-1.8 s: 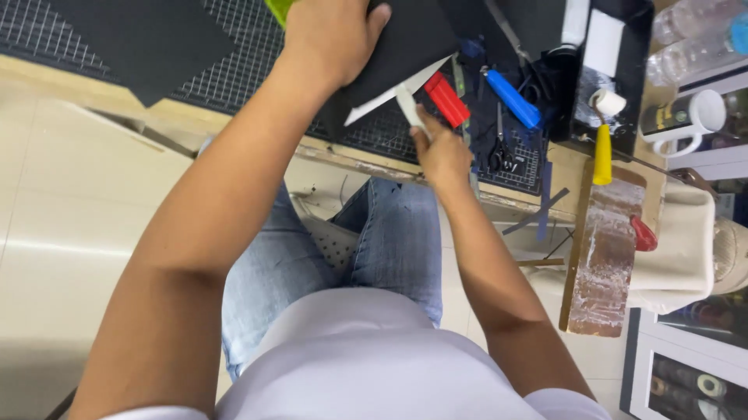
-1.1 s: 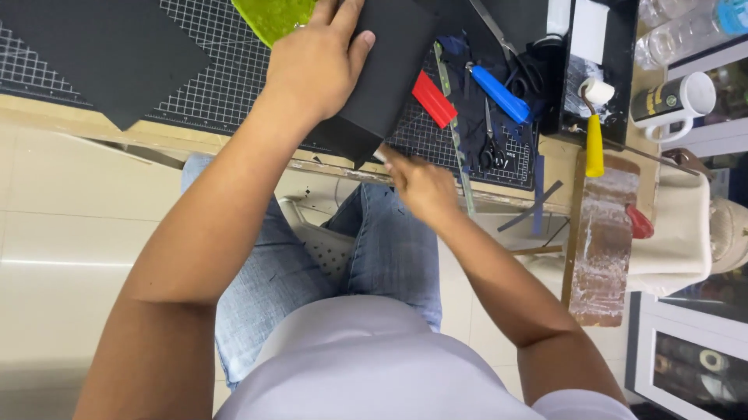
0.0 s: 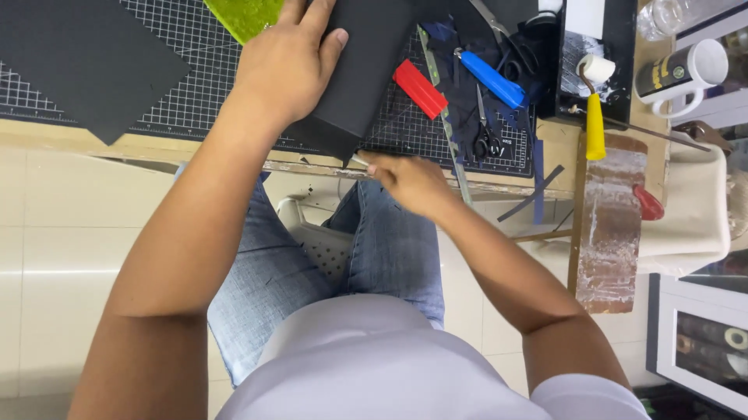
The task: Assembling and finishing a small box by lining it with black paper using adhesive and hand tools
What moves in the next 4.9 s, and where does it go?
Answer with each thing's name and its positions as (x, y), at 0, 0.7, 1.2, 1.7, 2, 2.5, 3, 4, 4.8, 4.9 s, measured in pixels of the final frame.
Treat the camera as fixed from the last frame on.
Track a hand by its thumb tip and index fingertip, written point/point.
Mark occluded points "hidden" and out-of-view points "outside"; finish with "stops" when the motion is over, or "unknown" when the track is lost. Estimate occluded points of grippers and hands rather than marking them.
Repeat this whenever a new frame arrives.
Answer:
black box with white interior: (348, 72) (348, 73) (348, 72) (352, 75) (352, 75) (353, 79) (317, 65) (285, 65) (284, 56) (279, 85)
white bone folder: (368, 163) (396, 99) (383, 134) (365, 175) (392, 110) (362, 174) (406, 159) (387, 37) (402, 168) (408, 172)
left hand: (340, 36)/outside (339, 37)/outside (338, 36)/outside (341, 36)/(336, 0) (341, 38)/outside (346, 35)/outside (246, 17)/(265, 6) (285, 106)/(287, 118) (229, 45)/outside (243, 38)/outside
right hand: (375, 163)/(361, 150) (403, 115)/(399, 95) (390, 151)/(384, 129) (378, 182)/(368, 165) (399, 124)/(395, 100) (371, 175)/(358, 162) (409, 179)/(412, 145) (395, 54)/(388, 22) (418, 189)/(406, 162) (422, 190)/(412, 162)

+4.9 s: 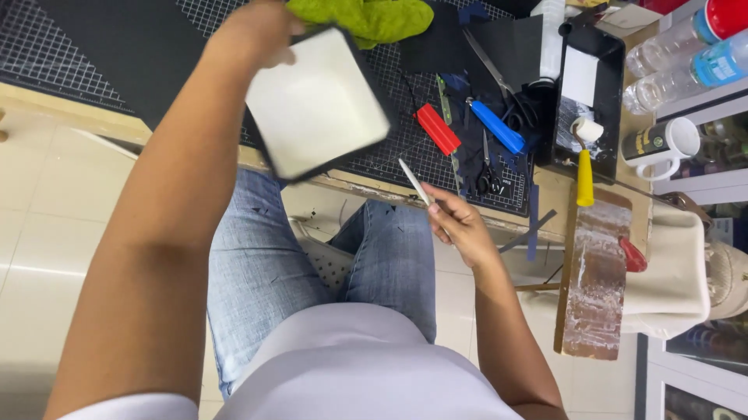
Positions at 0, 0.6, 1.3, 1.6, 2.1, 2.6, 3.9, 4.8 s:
black box with white interior: (316, 105) (341, 113) (343, 109) (341, 111) (342, 109) (336, 104) (336, 113) (336, 120)
white bone folder: (421, 191) (453, 180) (433, 128) (442, 129) (423, 171) (534, 186) (521, 195) (521, 195)
small black-handled scissors: (487, 169) (487, 169) (487, 169) (487, 169) (487, 169) (487, 169) (497, 187) (405, 206)
left hand: (293, 63)/(306, 30) (408, 113)/(415, 92) (407, 145)/(395, 124) (404, 140)/(395, 123) (409, 139)/(397, 124) (395, 142)/(383, 127) (388, 132)/(379, 121) (390, 141)/(385, 131)
right hand: (432, 209)/(425, 184) (451, 194)/(456, 177) (431, 134)/(434, 115) (438, 143)/(444, 122) (417, 180)/(419, 160) (529, 198)/(542, 183) (476, 201)/(486, 207) (391, 227)/(391, 239)

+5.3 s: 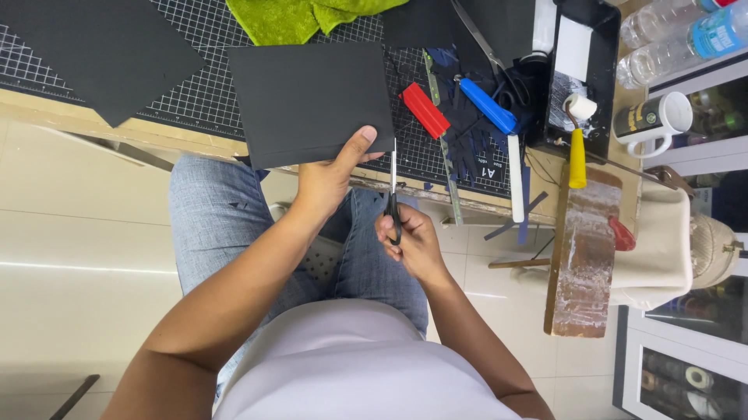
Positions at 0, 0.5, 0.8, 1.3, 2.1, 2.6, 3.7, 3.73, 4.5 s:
black box with white interior: (311, 105) (312, 83) (303, 85) (315, 91) (315, 93) (315, 93) (329, 79) (329, 81) (329, 129)
small black-handled scissors: (393, 196) (391, 195) (341, 212) (312, 211) (308, 209) (343, 212) (490, 156) stops
left hand: (374, 129)/(365, 113) (359, 149)/(362, 136) (251, 156)/(235, 112) (267, 153)/(264, 129) (265, 157)/(264, 134) (261, 153)/(264, 143) (263, 95)/(239, 44) (263, 79)/(243, 33) (396, 139)/(411, 93)
right hand: (381, 215)/(385, 231) (374, 218)/(377, 229) (332, 240)/(343, 246) (304, 239)/(310, 250) (305, 234)/(313, 254) (338, 239)/(352, 246) (486, 173)/(493, 170) (484, 174)/(491, 170) (403, 130)/(402, 136)

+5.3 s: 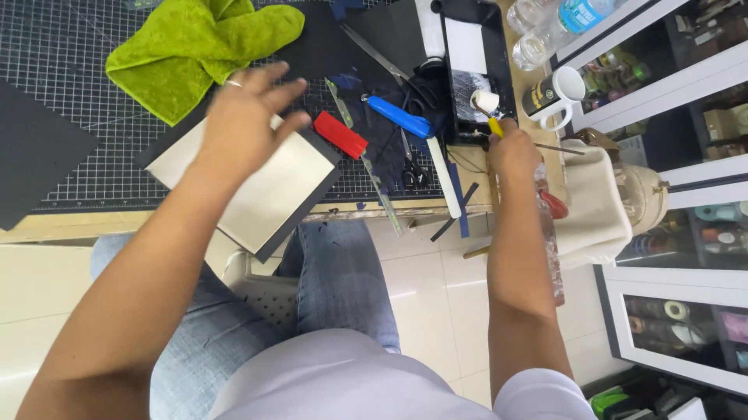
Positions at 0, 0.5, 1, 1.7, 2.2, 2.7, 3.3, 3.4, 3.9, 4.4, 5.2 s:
black box with white interior: (245, 175) (245, 175) (261, 172) (267, 174) (267, 174) (265, 171) (262, 171) (263, 170) (263, 171) (261, 173) (258, 176)
glue roller with yellow handle: (494, 125) (513, 87) (492, 104) (331, 154) (324, 136) (288, 107) (292, 106) (293, 101) (295, 104) (362, 175) (330, 151)
green cloth: (199, 49) (219, 39) (182, 53) stops
left hand: (303, 115)/(300, 86) (163, 44)/(160, 29) (271, 103)/(264, 57) (248, 58)/(264, 59) (220, 34)/(246, 54) (201, 28)/(230, 52) (196, 26)/(233, 58) (195, 26)/(231, 58) (193, 25)/(232, 55) (203, 24)/(250, 49) (201, 25)/(254, 36)
right hand: (494, 134)/(499, 125) (510, 100)/(519, 93) (492, 112)/(497, 105) (350, 171)/(336, 144) (338, 152)/(330, 126) (306, 125)/(300, 101) (310, 121)/(302, 96) (310, 119)/(303, 94) (313, 121)/(307, 96) (374, 194)/(368, 165) (348, 174)/(339, 143)

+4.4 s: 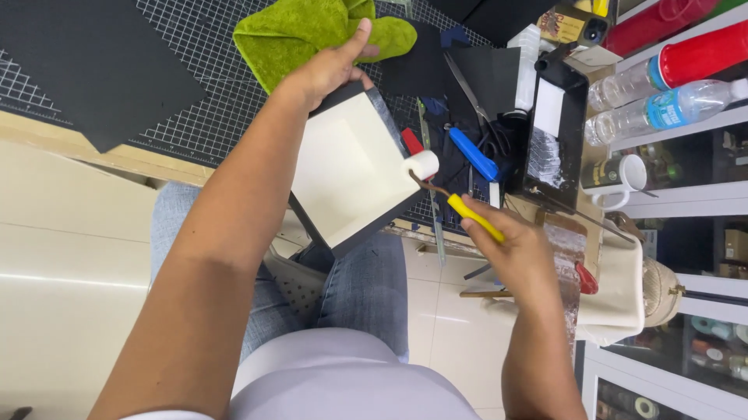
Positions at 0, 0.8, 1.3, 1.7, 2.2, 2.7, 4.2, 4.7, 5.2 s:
glue roller with yellow handle: (458, 204) (440, 174) (478, 198) (484, 206) (491, 214) (485, 213) (492, 206) (496, 149) (566, 192)
left hand: (365, 24)/(379, 53) (369, 25)/(388, 43) (369, 23)/(388, 41) (372, 27)/(388, 42) (372, 29)/(389, 43) (374, 27)/(391, 41) (372, 26)/(391, 40) (367, 23)/(388, 37) (388, 117)/(401, 86)
right hand: (462, 224)/(463, 195) (444, 198)/(445, 168) (478, 224)/(483, 194) (485, 234)/(488, 204) (490, 240)/(494, 211) (486, 238)/(490, 211) (484, 231)/(490, 202) (489, 169)/(501, 146) (556, 202)/(567, 192)

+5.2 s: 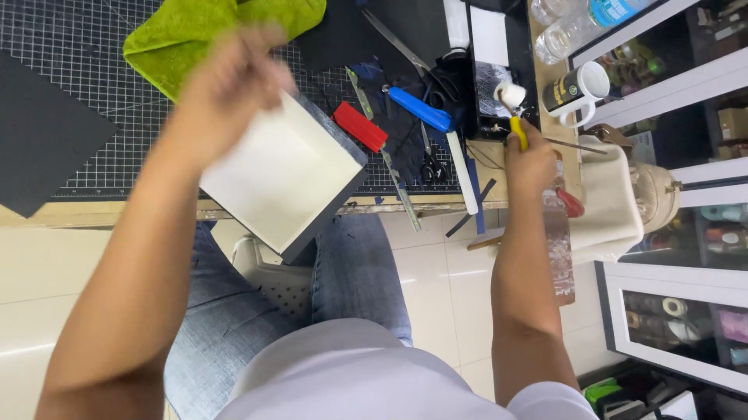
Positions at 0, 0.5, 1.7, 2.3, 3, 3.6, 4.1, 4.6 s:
black box with white interior: (278, 173) (229, 128) (222, 129) (229, 131) (235, 141) (210, 129) (212, 124) (218, 124)
red plastic squeegee: (360, 126) (360, 126) (303, 82) (293, 187) (368, 149) (362, 159) (358, 164) (358, 164)
left hand: (283, 101)/(286, 63) (204, 220)/(235, 146) (301, 162)/(280, 110) (306, 157)/(280, 114) (286, 193)/(297, 127) (273, 182)/(266, 183) (279, 176)/(272, 177) (280, 173)/(271, 178)
right hand: (513, 136)/(523, 122) (399, 147)/(400, 136) (315, 103)/(310, 71) (305, 200)/(297, 170) (361, 162)/(378, 130) (345, 153)/(343, 139) (303, 179)/(289, 179) (302, 170)/(284, 170)

